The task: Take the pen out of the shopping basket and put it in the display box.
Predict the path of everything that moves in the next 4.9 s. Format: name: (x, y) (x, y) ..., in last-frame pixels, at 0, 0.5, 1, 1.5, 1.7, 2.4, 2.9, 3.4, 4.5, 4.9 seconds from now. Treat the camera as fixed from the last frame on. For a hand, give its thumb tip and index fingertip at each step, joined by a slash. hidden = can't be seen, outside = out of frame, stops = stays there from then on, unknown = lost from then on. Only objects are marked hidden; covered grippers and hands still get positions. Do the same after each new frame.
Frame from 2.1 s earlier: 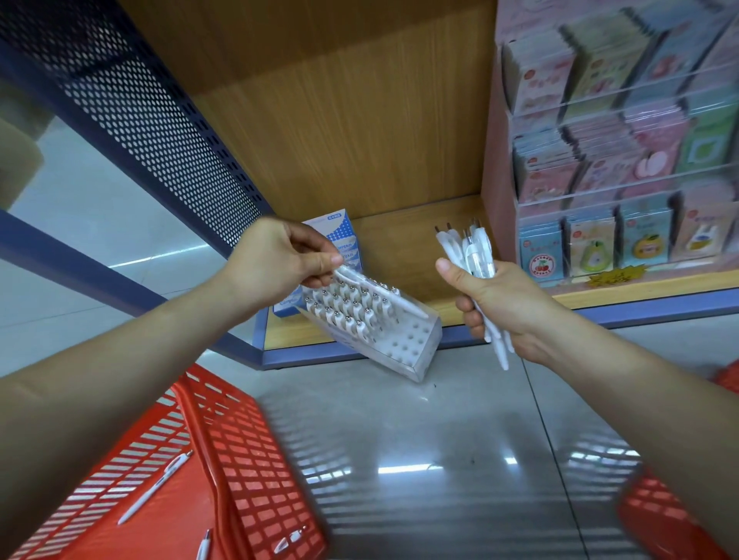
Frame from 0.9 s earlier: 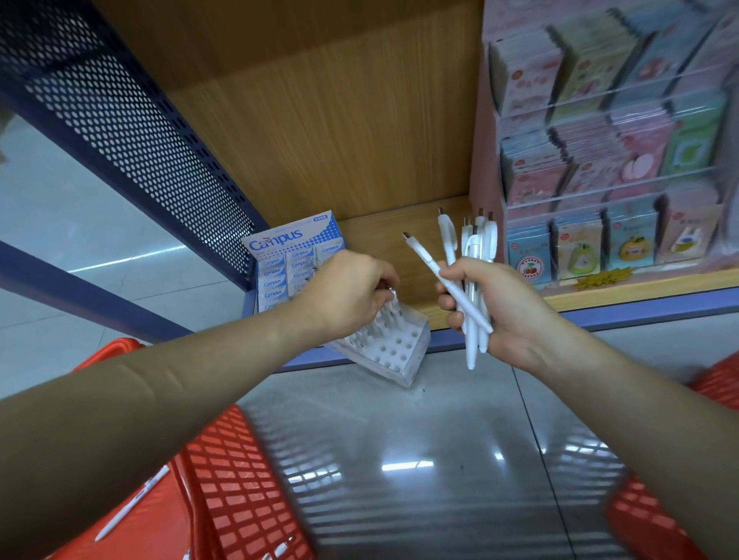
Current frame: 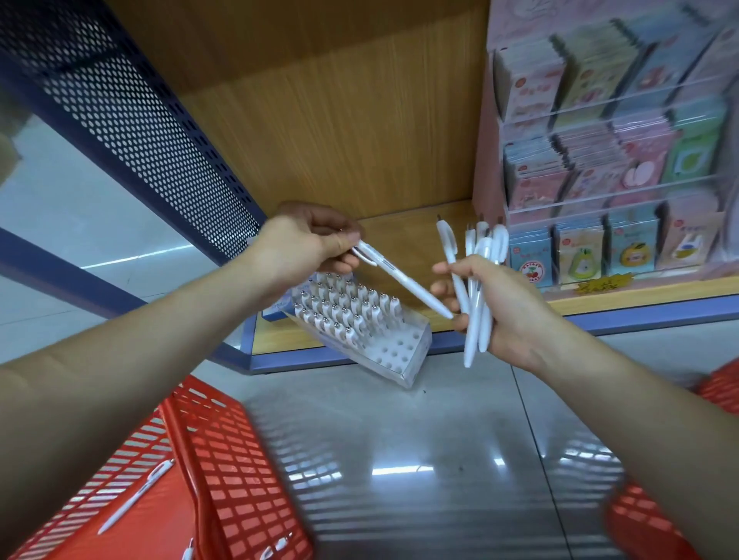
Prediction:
bunch of white pens: (478, 289) (478, 292) (477, 295) (477, 294) (477, 293) (466, 298) (470, 304) (470, 308) (463, 304) (470, 302)
white click pen: (402, 278) (390, 303) (397, 306) (405, 310) (405, 310) (408, 315) hidden hidden hidden hidden
white click pen: (454, 266) (450, 267) (441, 265) (434, 264) (430, 263) (411, 280) (374, 308) (385, 324) hidden hidden
white click pen: hidden hidden hidden hidden hidden hidden (450, 286) (450, 289) (427, 284) (390, 272)
left hand: (356, 239)/(360, 238) (388, 281)/(386, 281) (409, 300)/(403, 292) (405, 303)/(413, 293) (406, 301)/(415, 290) (381, 239)/(382, 242) (372, 281)/(367, 283) (395, 314)/(391, 311) (388, 243)/(392, 236) (349, 226)/(353, 225)
right hand: (441, 272)/(431, 273) (444, 278)/(430, 268) (434, 275)/(435, 268) (432, 284)/(434, 270) (427, 288)/(433, 273) (414, 301)/(418, 289) (435, 283)/(429, 276) (430, 298)/(424, 281) (419, 286)/(411, 289) (430, 266)/(419, 274)

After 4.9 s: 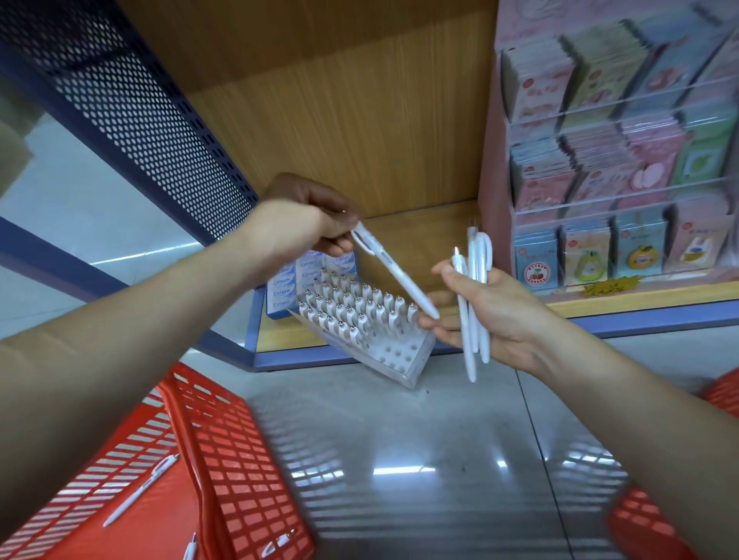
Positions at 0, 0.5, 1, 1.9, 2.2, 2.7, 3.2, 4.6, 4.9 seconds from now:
bunch of white pens: (475, 303) (469, 298) (466, 298) (450, 297) (473, 288) (465, 295) (448, 298) hidden hidden
white click pen: (395, 271) (359, 322) (369, 337) hidden hidden hidden hidden hidden hidden
white click pen: hidden hidden (449, 293) (413, 293) (385, 290) (365, 338) (370, 344) hidden hidden
white click pen: hidden hidden hidden (433, 281) (462, 271) (447, 276) (428, 283) (378, 317) (383, 328)
white click pen: hidden hidden hidden (462, 307) (483, 300) (475, 299) (463, 308) (471, 308) (461, 299)
left hand: (354, 226)/(358, 225) (363, 294)/(363, 291) (377, 329)/(373, 321) (381, 247)/(383, 246) (344, 245)/(341, 249) (363, 316)/(358, 317) (373, 330)/(367, 322) (355, 283)/(351, 284) (379, 307)/(373, 304)
right hand: (435, 266)/(423, 274) (436, 282)/(424, 273) (432, 281)/(420, 274) (411, 299)/(393, 299) (440, 263)/(424, 274) (432, 278)/(419, 276) (422, 291)/(408, 291) (450, 284)/(439, 283) (441, 284)/(430, 285)

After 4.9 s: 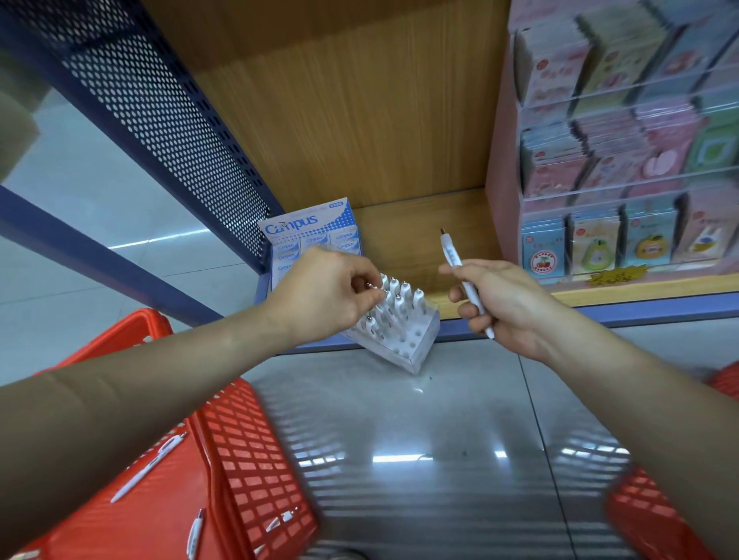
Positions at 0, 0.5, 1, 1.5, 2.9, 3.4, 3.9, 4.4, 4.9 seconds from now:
white click pen: (468, 285) (452, 276) (441, 270) (417, 279) (381, 324) (380, 323) hidden hidden hidden
left hand: (386, 291)/(380, 288) (397, 309)/(393, 298) (404, 318)/(393, 305) (378, 239)/(375, 244) (382, 308)/(379, 308) (379, 314)/(379, 309) (391, 326)/(389, 317) (226, 280)/(229, 291) (137, 496)/(138, 502)
right hand: (447, 270)/(437, 271) (444, 274)/(426, 271) (437, 271)/(428, 268) (430, 272)/(418, 272) (425, 307)/(421, 301) (431, 301)/(425, 310) (431, 297)/(426, 308) (378, 249)/(359, 240) (120, 436)/(97, 439)

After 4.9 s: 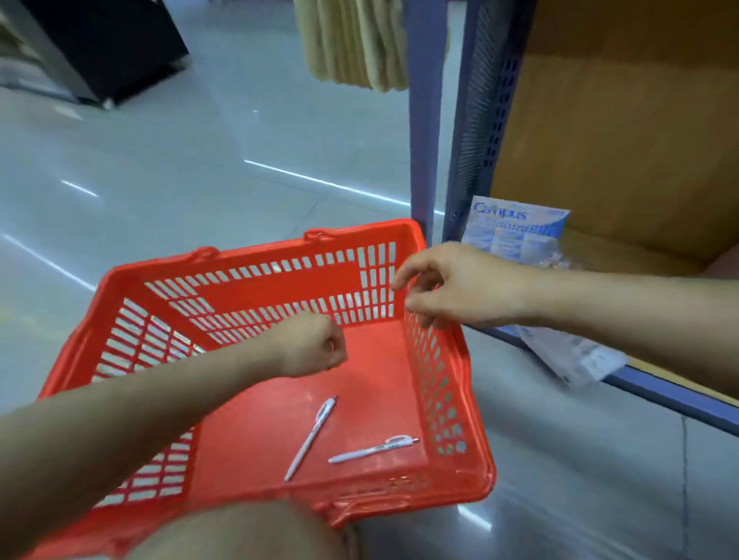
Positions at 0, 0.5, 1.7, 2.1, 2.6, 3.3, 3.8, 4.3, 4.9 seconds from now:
white click pen: (303, 339) (303, 339) (296, 349) (332, 330) (517, 250) (675, 304) (672, 304) (631, 327) (628, 332)
white click pen: (311, 438) (302, 406) (305, 316) (339, 303) (561, 267) outside (724, 321) (702, 326) (695, 323)
white click pen: (373, 450) (373, 450) (335, 311) (364, 263) (581, 215) outside (738, 333) (727, 340) (725, 341)
left hand: (342, 352)/(337, 357) (302, 404)/(301, 393) (310, 337)/(306, 358) (330, 301)/(335, 281) (502, 203)/(503, 210) (705, 275)/(689, 272) (692, 276)/(683, 271) (658, 325)/(645, 323) (646, 328)/(644, 322)
right hand: (410, 300)/(392, 293) (357, 436)/(356, 410) (287, 325)/(292, 316) (321, 286)/(320, 299) (540, 244)/(536, 265) (734, 305)/(707, 313) (725, 303)/(698, 308) (703, 319)/(681, 314) (701, 328)/(681, 321)

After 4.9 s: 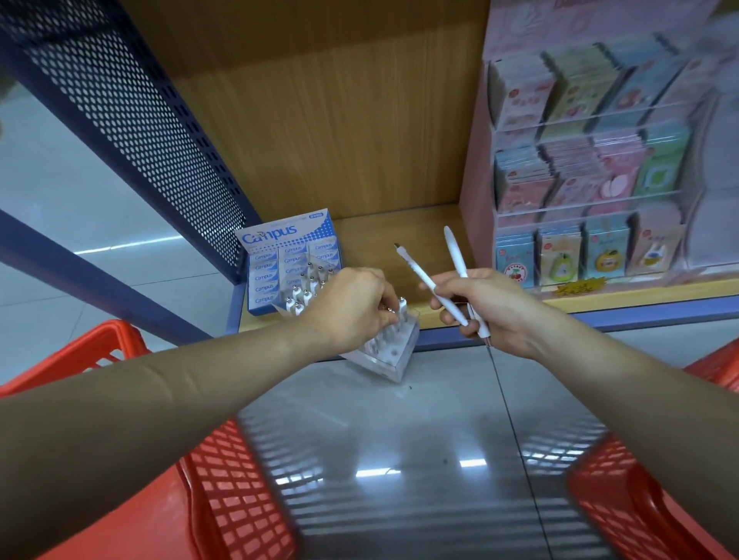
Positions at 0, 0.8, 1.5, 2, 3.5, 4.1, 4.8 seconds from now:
white click pen: (432, 285) (416, 287) (378, 314) (382, 325) hidden hidden hidden
white click pen: (466, 284) (458, 288) (444, 272) (433, 274) (411, 281) (427, 306) (365, 332)
left hand: (398, 311)/(398, 304) (380, 245)/(378, 248) (378, 280)/(367, 284) (396, 299)/(386, 303) (378, 244)/(380, 243) (398, 247)/(398, 235) (369, 297)/(361, 306)
right hand: (434, 291)/(420, 291) (423, 291)/(405, 302) (436, 276)/(421, 269) (438, 286)/(417, 284) (421, 288)/(417, 281) (416, 283)/(395, 285) (420, 316)/(414, 305)

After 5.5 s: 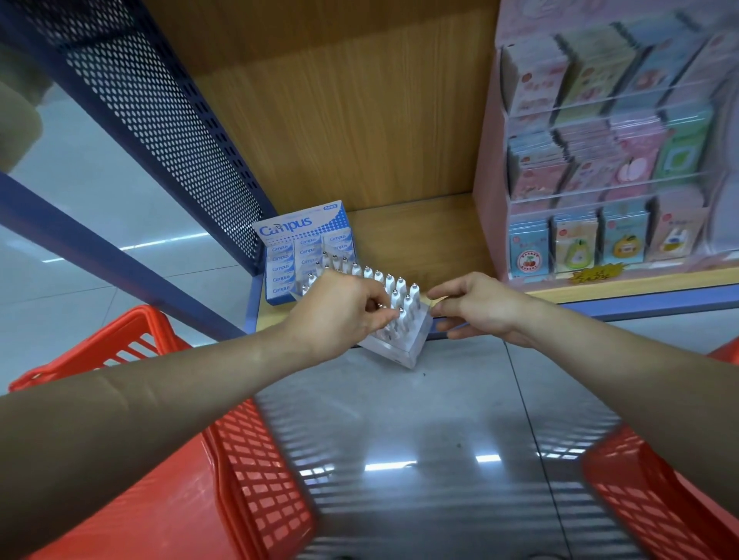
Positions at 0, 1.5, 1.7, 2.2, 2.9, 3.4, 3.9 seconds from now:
clear pen display box: (395, 323) (395, 323) (395, 323) (395, 323) (372, 305) (424, 251) (402, 226)
left hand: (399, 310)/(388, 311) (398, 324)/(401, 321) (398, 327)/(401, 321) (393, 332)/(400, 316) (346, 289)/(336, 309) (319, 310)/(335, 288) (315, 321)/(329, 304)
right hand: (434, 307)/(425, 296) (437, 312)/(427, 302) (436, 312)/(429, 303) (430, 305)/(423, 299) (443, 294)/(428, 303) (474, 288)/(472, 282) (440, 280)/(443, 263)

